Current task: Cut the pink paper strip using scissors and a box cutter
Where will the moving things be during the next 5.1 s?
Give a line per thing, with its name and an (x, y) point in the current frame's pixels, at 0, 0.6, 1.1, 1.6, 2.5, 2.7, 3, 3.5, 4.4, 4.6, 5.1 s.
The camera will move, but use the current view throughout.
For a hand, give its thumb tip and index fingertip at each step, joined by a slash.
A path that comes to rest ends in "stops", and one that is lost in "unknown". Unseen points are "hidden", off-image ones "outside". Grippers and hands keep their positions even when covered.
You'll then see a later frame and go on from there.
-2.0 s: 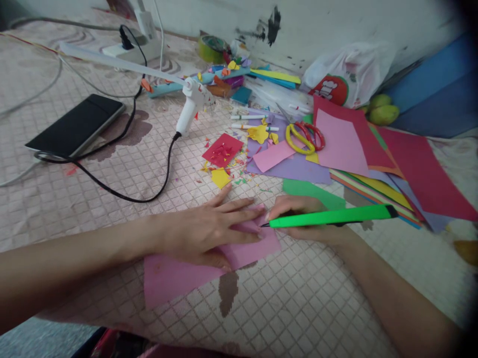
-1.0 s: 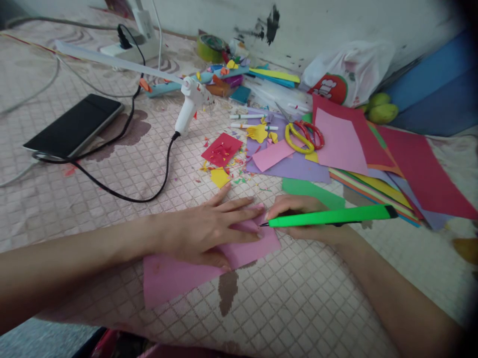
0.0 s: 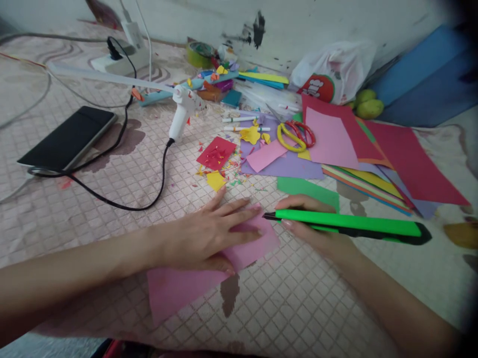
green box cutter: (347, 225) (340, 238) (335, 223) (330, 224) (329, 225) (330, 225) (330, 226) (331, 228) (338, 241) (340, 242) (342, 246)
right hand: (284, 218)/(279, 212) (280, 229)/(271, 222) (278, 226)/(270, 221) (276, 226)/(268, 224) (275, 226)/(267, 223) (275, 227)/(267, 224) (275, 227)/(267, 224) (276, 227)/(267, 224) (279, 230)/(270, 227) stops

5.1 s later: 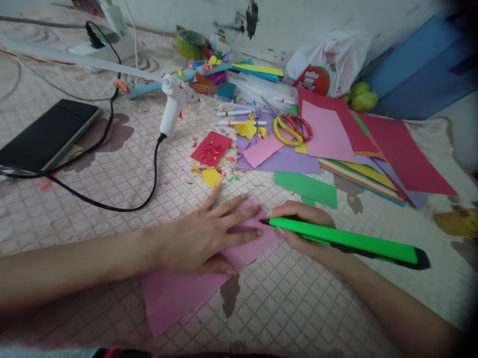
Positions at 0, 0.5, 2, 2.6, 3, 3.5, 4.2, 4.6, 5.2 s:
green box cutter: (345, 240) (342, 239) (340, 240) (353, 239) (297, 223) (287, 219) stops
long pink paper strip: (206, 274) (206, 275) (206, 273) (204, 274) (208, 262) stops
right hand: (279, 223)/(271, 221) (279, 225)/(269, 222) (280, 225)/(269, 222) (290, 214)/(281, 204) (285, 196)/(275, 190) (282, 141)/(278, 142) (266, 122)/(269, 124) (275, 133)/(276, 134) (292, 139)/(293, 138)

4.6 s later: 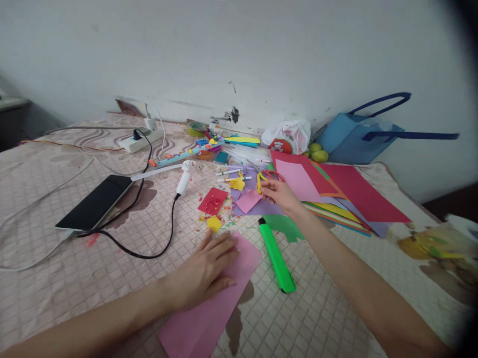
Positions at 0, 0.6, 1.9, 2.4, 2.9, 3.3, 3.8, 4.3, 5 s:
green box cutter: (276, 256) (276, 256) (276, 256) (276, 256) (276, 256) (276, 256) (276, 256) (280, 255) (320, 229)
left hand: (235, 284)/(244, 255) (234, 282)/(245, 255) (222, 263)/(237, 248) (221, 262)/(233, 244) (231, 283)/(247, 278) (235, 275)/(251, 270) (228, 268)/(244, 264) stops
right hand: (258, 188)/(260, 187) (271, 191)/(272, 190) unknown

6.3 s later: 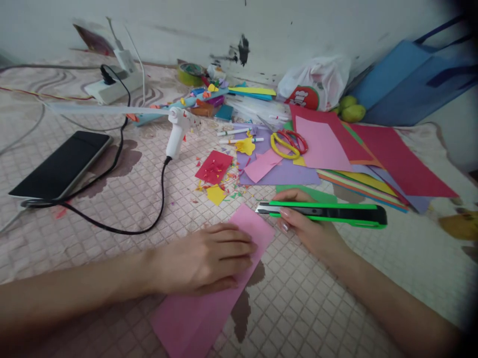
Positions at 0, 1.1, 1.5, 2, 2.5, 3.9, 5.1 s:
green box cutter: (323, 213) (329, 216) (325, 225) (319, 213) (319, 214) (317, 219) (324, 234)
left hand: (243, 282)/(251, 270) (236, 280)/(248, 259) (238, 281)/(250, 259) (237, 280)/(249, 257) (237, 281)/(249, 258) (239, 282)/(254, 255) (238, 283)/(253, 256)
right hand: (279, 208)/(275, 201) (284, 210)/(280, 200) (273, 224)/(265, 220) (277, 218)/(266, 206) (271, 224)/(262, 218) (268, 224)/(258, 223) (269, 226)/(259, 225)

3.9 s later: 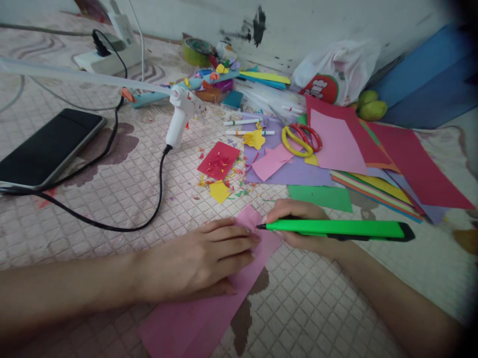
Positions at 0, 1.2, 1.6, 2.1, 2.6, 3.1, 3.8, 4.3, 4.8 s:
green box cutter: (336, 229) (345, 249) (347, 253) (350, 255) (357, 246) (358, 255) (338, 236) stops
left hand: (242, 292)/(258, 261) (240, 292)/(257, 262) (241, 292)/(257, 261) (240, 291)/(256, 262) (246, 296)/(260, 265) (242, 237)/(252, 239) (255, 244)/(259, 230) stops
right hand: (276, 228)/(266, 227) (278, 231)/(268, 230) (278, 233)/(268, 231) (280, 232)/(271, 231) (284, 226)/(280, 220) (282, 235)/(276, 227) (274, 232)/(267, 231) stops

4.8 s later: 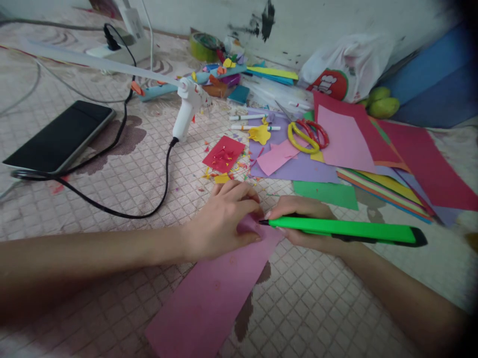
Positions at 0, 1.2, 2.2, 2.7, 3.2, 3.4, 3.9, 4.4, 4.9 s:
green box cutter: (343, 230) (346, 235) (354, 254) (352, 253) (352, 254) (351, 253) (351, 253) (378, 242) (380, 234)
left hand: (259, 234)/(261, 221) (258, 236)/(261, 221) (257, 235)/(261, 221) (258, 234)/(262, 221) (258, 235)/(262, 221) (258, 236)/(262, 221) (258, 235)/(262, 221) (252, 215)/(264, 213) (230, 343)/(275, 318)
right hand: (277, 225)/(268, 223) (279, 226)/(269, 225) (281, 227)/(273, 226) (280, 229)/(271, 226) (279, 228)/(270, 226) (279, 228)/(270, 226) (277, 228)/(270, 227) (297, 219)/(293, 210) (309, 209)/(308, 201)

